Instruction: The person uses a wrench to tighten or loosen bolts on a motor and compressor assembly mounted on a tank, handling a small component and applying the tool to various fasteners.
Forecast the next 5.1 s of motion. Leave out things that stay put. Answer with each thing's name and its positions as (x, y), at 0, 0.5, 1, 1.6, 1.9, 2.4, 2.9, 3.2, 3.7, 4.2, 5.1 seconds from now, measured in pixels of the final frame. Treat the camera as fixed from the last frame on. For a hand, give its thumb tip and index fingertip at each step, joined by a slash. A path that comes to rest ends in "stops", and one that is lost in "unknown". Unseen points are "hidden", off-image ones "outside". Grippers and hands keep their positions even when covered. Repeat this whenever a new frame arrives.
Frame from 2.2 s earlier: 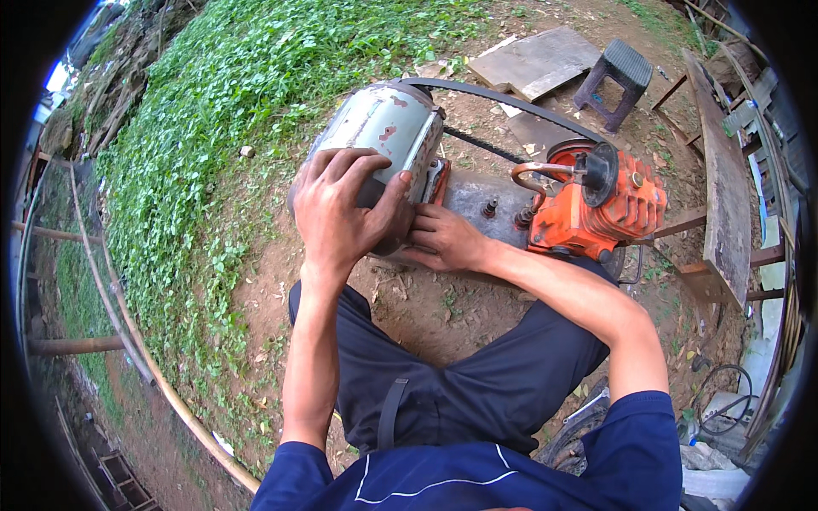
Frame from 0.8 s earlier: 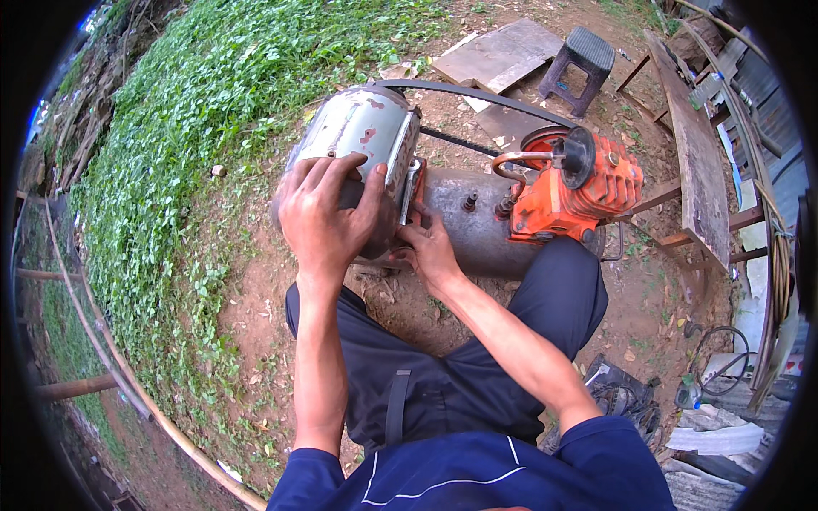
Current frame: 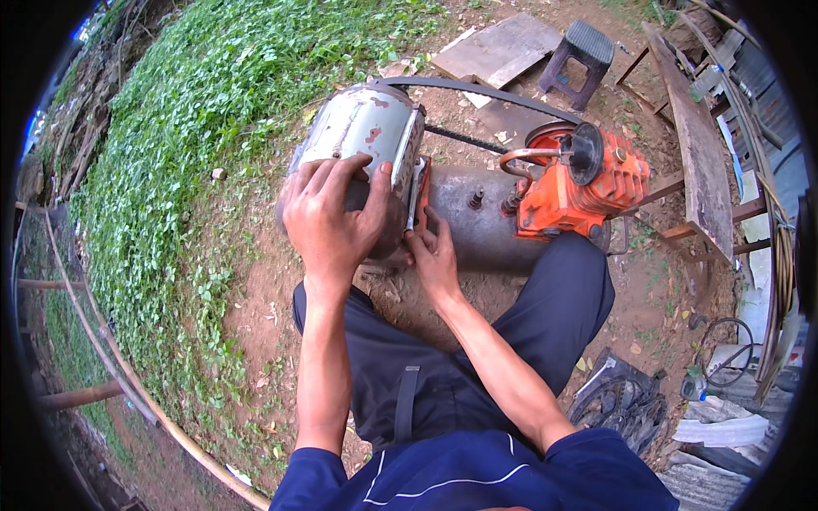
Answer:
silver combination wrench: (414, 198) (439, 211) (446, 196) (429, 193) stops
left hand: (378, 167)/(365, 159) (378, 167)/(364, 160) (384, 167)/(368, 161) (383, 166)/(367, 161) (384, 166)/(369, 161) (390, 209)/(382, 200) (435, 217)/(422, 209) (445, 188)/(445, 181) (456, 179)/(471, 174) (457, 179)/(469, 180) (445, 184)/(472, 187)
right hand: (409, 231)/(420, 209) (441, 239)/(434, 222) (450, 213)/(451, 218) (432, 202)/(436, 208) (429, 201)/(439, 200) (440, 218)/(449, 168) (436, 215)/(491, 173) (439, 222)/(486, 180) (439, 227)/(482, 185) (442, 231)/(478, 187) (459, 199)/(481, 175)

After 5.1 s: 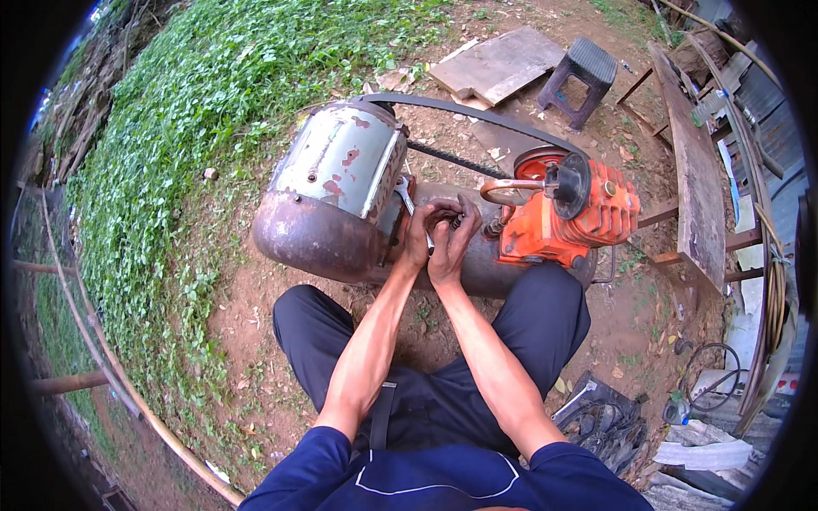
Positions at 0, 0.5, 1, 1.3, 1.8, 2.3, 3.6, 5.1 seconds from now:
silver combination wrench: (413, 212) (411, 213) (411, 212) (409, 207) (413, 212) (413, 215) (417, 214) (425, 199)
left hand: (427, 205)/(455, 208) (430, 210)/(448, 217) (428, 204)/(446, 211) (423, 197)/(453, 205) (433, 200)/(469, 205) (441, 212)/(473, 211) (444, 208)/(450, 211) (443, 184)/(465, 186)
right hand: (439, 223)/(464, 197) (442, 215)/(452, 203) (445, 215)/(452, 202) (426, 224)/(464, 200) (418, 311)/(435, 294) (429, 313)/(446, 294) (438, 302)/(459, 287) (443, 208)/(441, 228)

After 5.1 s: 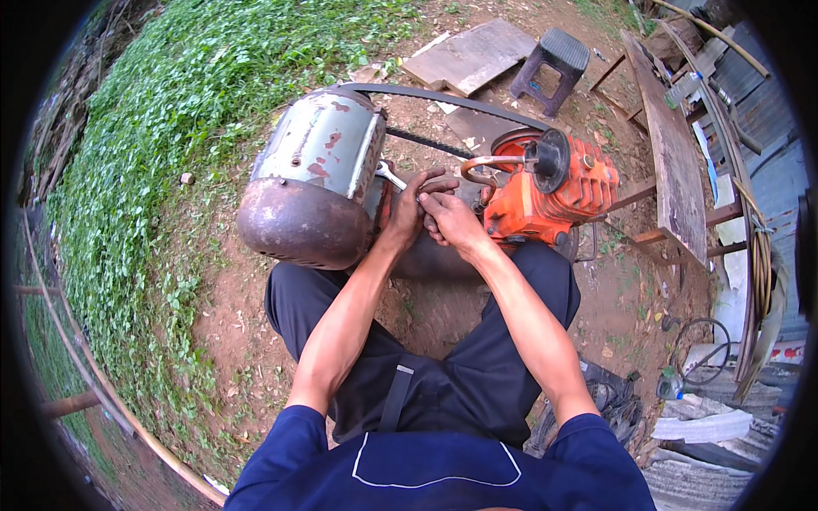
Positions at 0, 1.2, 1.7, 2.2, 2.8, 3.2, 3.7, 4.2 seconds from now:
left hand: (422, 171)/(444, 172) (420, 169)/(442, 186) (426, 176)/(445, 186) (428, 173)/(444, 195) (444, 184)/(441, 192) (434, 166)/(440, 185) (426, 164)/(442, 172) (403, 171)/(414, 169)
right hand: (423, 193)/(423, 215) (464, 184)/(441, 195) (474, 190)/(447, 189) (457, 172)/(452, 177) (472, 162)/(453, 184) (472, 143)/(449, 166) (445, 185)/(445, 172) (435, 197)/(434, 186)

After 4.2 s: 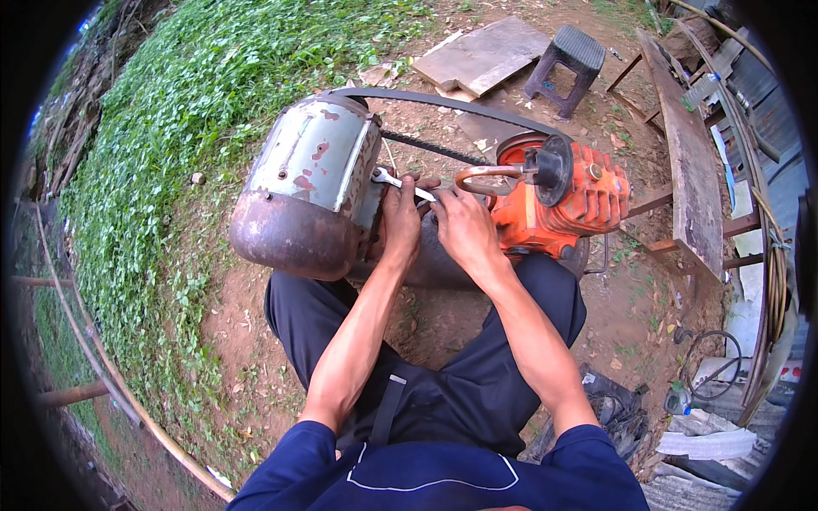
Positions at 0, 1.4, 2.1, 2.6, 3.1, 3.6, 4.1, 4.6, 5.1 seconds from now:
silver combination wrench: (406, 187) (386, 208) (371, 214) (372, 212) (375, 208) (373, 204) (377, 206) (392, 209) (403, 193)
left hand: (405, 177)/(417, 175) (382, 207)/(401, 203) (363, 252)/(390, 247) (357, 265)/(364, 269) (353, 265)/(358, 257) (347, 257)/(377, 235) (364, 235)/(396, 215) (384, 223)/(402, 212) (416, 204)/(427, 204)
right hand: (437, 205)/(437, 193) (389, 238)/(389, 240) (371, 238)/(376, 237) (363, 231)/(373, 236) (372, 266)/(370, 251) (372, 276)/(369, 259) (382, 284)/(379, 269) (402, 277)/(414, 268) (417, 243)/(432, 237)

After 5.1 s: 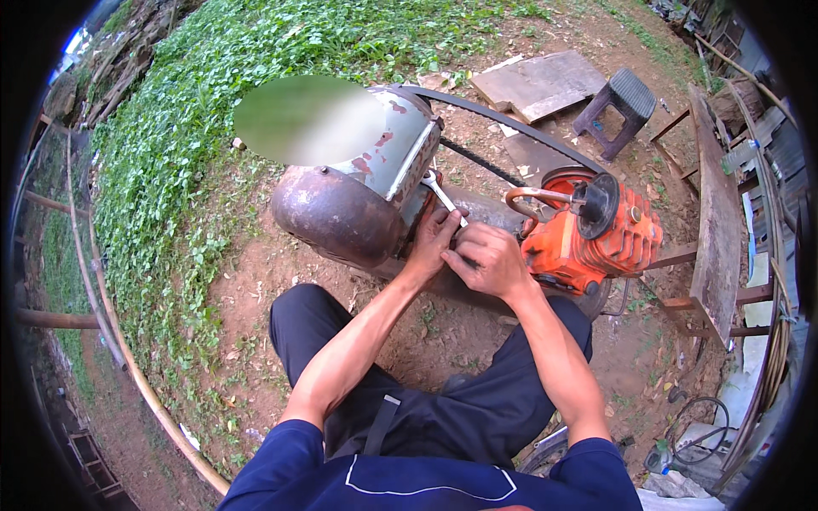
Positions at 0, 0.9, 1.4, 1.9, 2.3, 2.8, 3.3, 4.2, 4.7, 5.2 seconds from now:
silver combination wrench: (446, 201) (451, 189) (469, 191) (462, 170) (460, 145) (439, 205) (433, 210) (440, 193) (451, 171) (437, 197)
left hand: (455, 214)/(464, 217) (455, 185)/(472, 193) (459, 184)/(484, 179) (464, 170)/(476, 163) (435, 152)/(455, 143) (431, 179)/(459, 179) (426, 181)/(457, 184) (439, 193)/(456, 190) (468, 170)/(471, 167) (446, 195)/(455, 185)
right hand: (450, 252)/(465, 249) (481, 222)/(480, 201) (486, 217)/(491, 204) (490, 171)/(491, 167) (480, 139)/(478, 132) (443, 223)/(450, 222) (432, 214)/(428, 224) (453, 214)/(459, 218) (490, 178)/(493, 172) (456, 227)/(457, 214)

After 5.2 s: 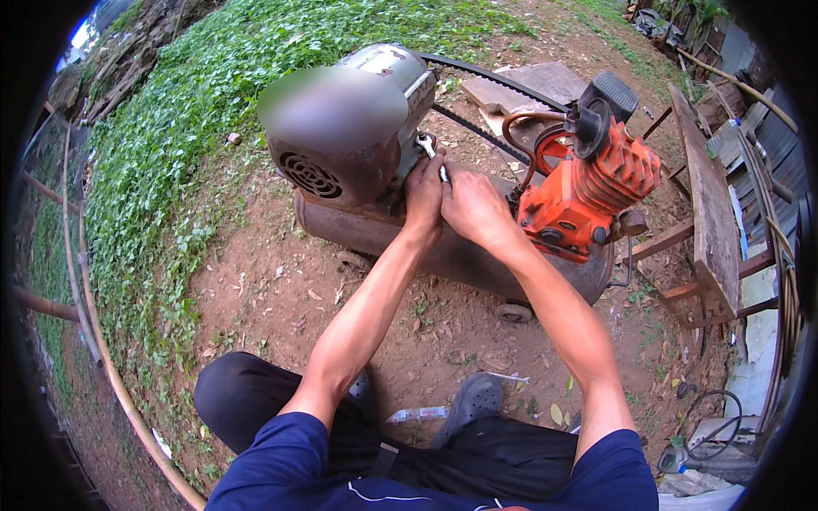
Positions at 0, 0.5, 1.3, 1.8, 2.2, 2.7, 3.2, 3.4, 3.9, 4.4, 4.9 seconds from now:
silver combination wrench: (435, 157) (434, 159) (451, 135) (424, 182) (412, 169) (402, 166) (424, 159) (437, 155) (453, 134) (426, 168) (422, 167)
left hand: (443, 156)/(452, 151) (431, 151)/(446, 149) (470, 204)/(462, 191) (410, 138)/(407, 130) (406, 124)/(399, 117) (408, 126)/(397, 122) (412, 132)/(402, 126) stops
right hand: (454, 186)/(455, 177) (441, 175)/(440, 177) (486, 148)/(488, 140) (420, 197)/(408, 205) (403, 181)/(404, 166) (394, 178)/(407, 157) (417, 172)/(422, 155) (440, 166)/(442, 157) (481, 141)/(486, 133) (424, 177)/(439, 183) (410, 171)/(409, 185)

